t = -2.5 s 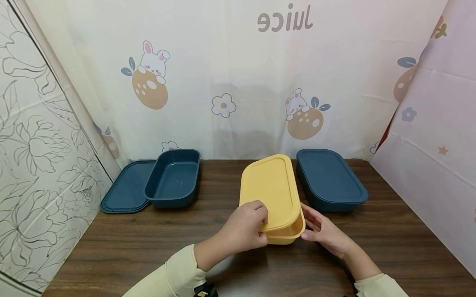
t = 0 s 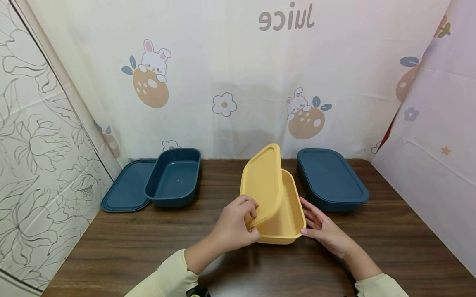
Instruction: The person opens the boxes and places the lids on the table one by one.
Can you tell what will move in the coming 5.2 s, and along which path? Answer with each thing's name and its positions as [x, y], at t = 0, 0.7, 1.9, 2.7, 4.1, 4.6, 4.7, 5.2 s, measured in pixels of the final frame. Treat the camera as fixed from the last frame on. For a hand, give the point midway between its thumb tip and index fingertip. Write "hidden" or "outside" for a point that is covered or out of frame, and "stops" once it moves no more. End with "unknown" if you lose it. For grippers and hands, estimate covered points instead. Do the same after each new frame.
yellow lid: [263, 185] [255, 181] [240, 174] [234, 174] [228, 178] [227, 179] [227, 179] [223, 180]
left hand: [261, 226] [256, 221] [246, 213] [239, 211] [234, 200] [225, 194] [225, 194] [216, 196]

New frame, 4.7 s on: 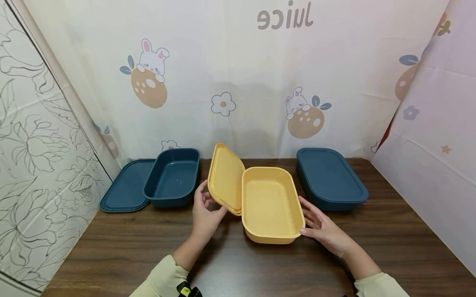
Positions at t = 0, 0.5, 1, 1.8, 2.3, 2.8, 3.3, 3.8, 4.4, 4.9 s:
yellow lid: [226, 179] [222, 180] [220, 182] stops
left hand: [223, 194] [215, 196] [210, 199] [213, 211] [211, 209] [225, 213] [247, 216] [254, 217] [255, 213] [254, 208]

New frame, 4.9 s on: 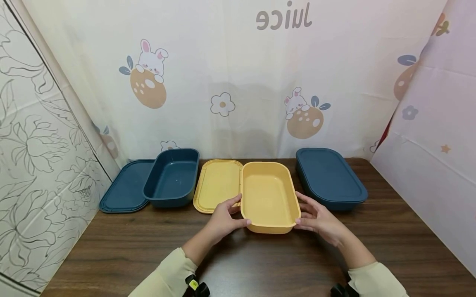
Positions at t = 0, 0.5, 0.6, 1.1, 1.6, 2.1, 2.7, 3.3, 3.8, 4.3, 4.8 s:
yellow box: [269, 197] [269, 194] [268, 193] [267, 190] [268, 186] [266, 183] [266, 180] stops
left hand: [254, 208] [253, 204] [253, 202] [253, 199] [253, 196] [253, 193] [252, 190] [252, 188] [252, 189] [252, 191] [258, 201]
right hand: [304, 207] [302, 202] [302, 201] [301, 197] [301, 194] [300, 191] [299, 188] [298, 186] [299, 186] [300, 193] [305, 200]

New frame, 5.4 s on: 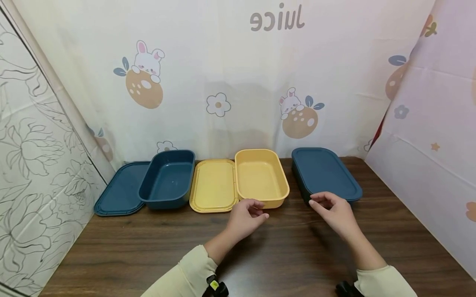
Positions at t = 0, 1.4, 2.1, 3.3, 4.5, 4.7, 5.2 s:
left hand: [274, 213] [310, 210] [314, 195] [319, 186] [318, 191] [318, 192] [317, 196]
right hand: [319, 200] [365, 190] [366, 186] [363, 187] [362, 190] [363, 192] [363, 196]

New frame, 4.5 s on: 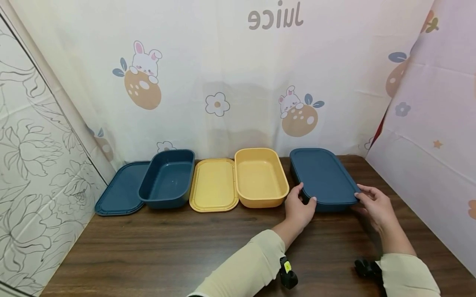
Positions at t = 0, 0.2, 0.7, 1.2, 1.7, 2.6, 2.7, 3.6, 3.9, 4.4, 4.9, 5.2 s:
dark blue lid: [324, 176] [325, 177] [325, 180] [324, 184] [325, 187] [325, 192] [325, 192] [326, 195] stops
dark blue box: [323, 186] [323, 188] [323, 191] [323, 194] [323, 197] [323, 202] stops
left hand: [319, 190] [319, 192] [318, 195] [318, 199] [317, 204] [316, 210] [316, 210] [315, 216] stops
right hand: [363, 189] [364, 191] [363, 194] [363, 199] [364, 204] [367, 211] [367, 211] [368, 216] [368, 216] [370, 215] [364, 211] [347, 219]

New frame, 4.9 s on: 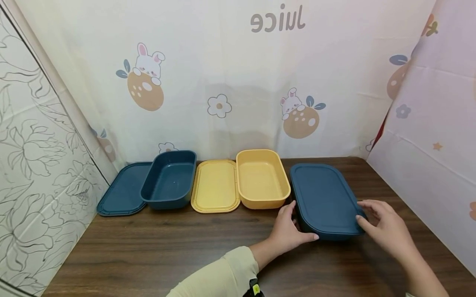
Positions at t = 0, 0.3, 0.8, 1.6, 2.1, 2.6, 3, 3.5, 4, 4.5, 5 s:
dark blue lid: [327, 199] [327, 199] [327, 199] [327, 197] [327, 198] [329, 192] [331, 188] [334, 183] [342, 180] [357, 179] [365, 178]
right hand: [366, 212] [349, 220] [335, 236] [337, 234] [338, 231] [342, 224] [350, 218] [364, 215] [376, 211] [391, 207] [402, 204]

